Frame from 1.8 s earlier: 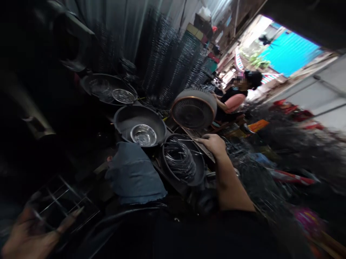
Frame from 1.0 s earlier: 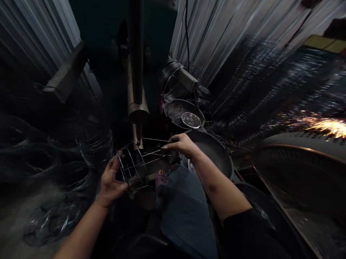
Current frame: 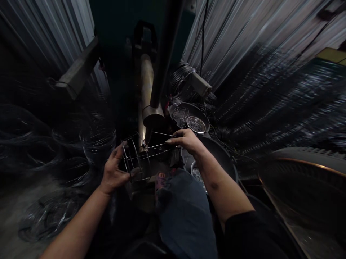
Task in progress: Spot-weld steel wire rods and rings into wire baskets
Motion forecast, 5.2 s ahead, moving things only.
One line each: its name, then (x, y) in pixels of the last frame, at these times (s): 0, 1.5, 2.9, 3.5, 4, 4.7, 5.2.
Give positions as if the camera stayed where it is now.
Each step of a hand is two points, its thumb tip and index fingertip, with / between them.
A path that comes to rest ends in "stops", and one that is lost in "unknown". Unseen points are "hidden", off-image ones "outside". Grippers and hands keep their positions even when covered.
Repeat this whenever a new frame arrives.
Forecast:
round wire basket: (136, 158) (136, 157) (136, 153) (137, 152) (134, 209) (136, 205) (129, 214)
U-shaped wire handle: (159, 140) (165, 138) (161, 139) (162, 138) (158, 171) (160, 194) (162, 179)
left hand: (139, 167)/(125, 142) (140, 164)/(126, 140) (142, 157)/(127, 135) (142, 158)/(130, 137) (134, 202)/(126, 188) (127, 227)/(140, 207) unknown
right hand: (165, 142)/(171, 141) (179, 134)/(180, 133) (167, 138)/(170, 139) (166, 136)/(169, 138) (150, 237)/(146, 221) (144, 183)/(144, 183) (158, 201)/(156, 190)

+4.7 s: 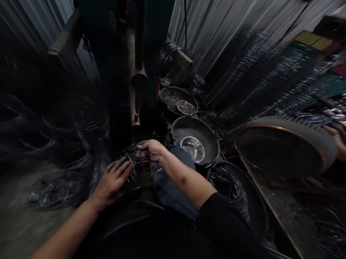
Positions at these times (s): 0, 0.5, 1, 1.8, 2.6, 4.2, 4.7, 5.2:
round wire basket: (131, 164) (125, 163) (131, 150) (132, 132) (128, 124) (126, 124) (128, 124) (130, 131)
U-shaped wire handle: (150, 155) (151, 140) (155, 134) (153, 117) (150, 109) (147, 107) stops
right hand: (137, 149)/(136, 147) (147, 152)/(146, 150) (145, 133)/(148, 134) (148, 113)/(152, 119) (142, 100)/(147, 108) (145, 98)/(148, 104) (145, 99)/(148, 104) (143, 104)/(147, 108)

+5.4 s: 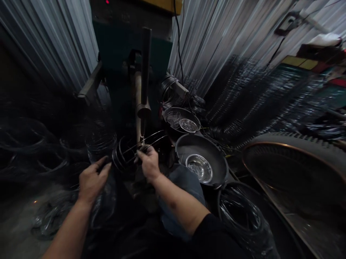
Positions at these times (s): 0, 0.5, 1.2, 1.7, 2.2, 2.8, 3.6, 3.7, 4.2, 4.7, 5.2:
round wire basket: (126, 155) (138, 198) (149, 216) (147, 204) (147, 200) (139, 203) (144, 214) (144, 214) (143, 211) (146, 214) (150, 209)
U-shaped wire handle: (153, 139) (149, 163) (145, 147) (143, 138) (142, 137) (145, 161) (148, 170) (148, 169) (146, 165) (144, 144) (144, 138)
left hand: (113, 163)/(110, 157) (142, 174)/(142, 166) (137, 151)/(139, 151) (136, 140)/(139, 140) (135, 140)/(138, 140) (134, 164)/(139, 156) (135, 177)/(140, 166) (135, 177)/(139, 166) (133, 173)/(137, 163) (135, 148)/(136, 147) (136, 140)/(138, 139)
right hand: (138, 152)/(141, 151) (146, 187)/(141, 179) (154, 148)/(149, 147) (153, 140)/(148, 140) (152, 139)/(148, 139) (154, 162)/(150, 159) (154, 178)/(157, 172) (157, 175)/(157, 168) (155, 166)/(151, 165) (154, 145)/(150, 145) (156, 139)/(151, 138)

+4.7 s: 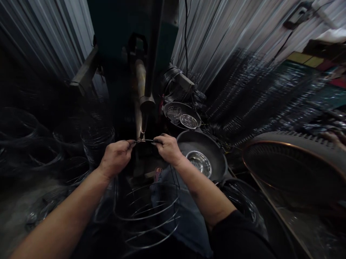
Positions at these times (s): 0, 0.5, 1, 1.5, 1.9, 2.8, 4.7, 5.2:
round wire basket: (147, 214) (151, 209) (151, 206) (152, 204) (150, 198) (148, 198) hidden hidden
U-shaped wire handle: (145, 141) (145, 134) (146, 133) (146, 134) (144, 134) (143, 133) hidden hidden
left hand: (135, 145)/(136, 144) (136, 136)/(138, 135) (136, 136)/(139, 135) (136, 136)/(138, 136) (134, 137)/(134, 135) (133, 138)/(131, 136) unknown
right hand: (155, 142)/(150, 142) (157, 135)/(152, 135) (158, 135)/(151, 134) (158, 135)/(152, 134) (156, 135)/(151, 134) (157, 135)/(153, 133) (194, 157)/(194, 157) unknown

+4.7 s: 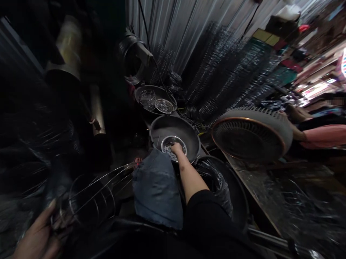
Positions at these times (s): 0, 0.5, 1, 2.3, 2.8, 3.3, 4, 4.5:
round wire basket: hidden hidden hidden (62, 153) (60, 153) (57, 154) (59, 153) (52, 154)
small metal piece: hidden hidden (174, 165) (92, 131) (90, 128) (89, 130) (89, 129) (93, 141)

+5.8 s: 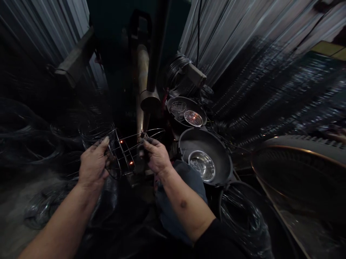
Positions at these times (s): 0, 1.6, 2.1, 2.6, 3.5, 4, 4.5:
round wire basket: (119, 153) (133, 198) (128, 181) (129, 176) (110, 167) (113, 160) (114, 157)
U-shaped wire handle: (147, 137) (164, 208) (154, 188) (156, 154) (143, 150) (144, 144) (144, 139)
small metal piece: hidden hidden hidden (199, 163) (145, 151) (147, 144) (145, 137)
left hand: (112, 136)/(110, 144) (117, 234)/(133, 224) (128, 212)/(123, 183) (130, 172)/(123, 165) (110, 173)/(104, 165) (112, 166)/(103, 157) (113, 159)/(105, 150)
right hand: (141, 140)/(143, 140) (143, 165)/(141, 174) (195, 167)/(197, 167) (195, 160)/(194, 162) (145, 154)/(148, 156) (145, 146)/(149, 148) (145, 139)/(149, 142)

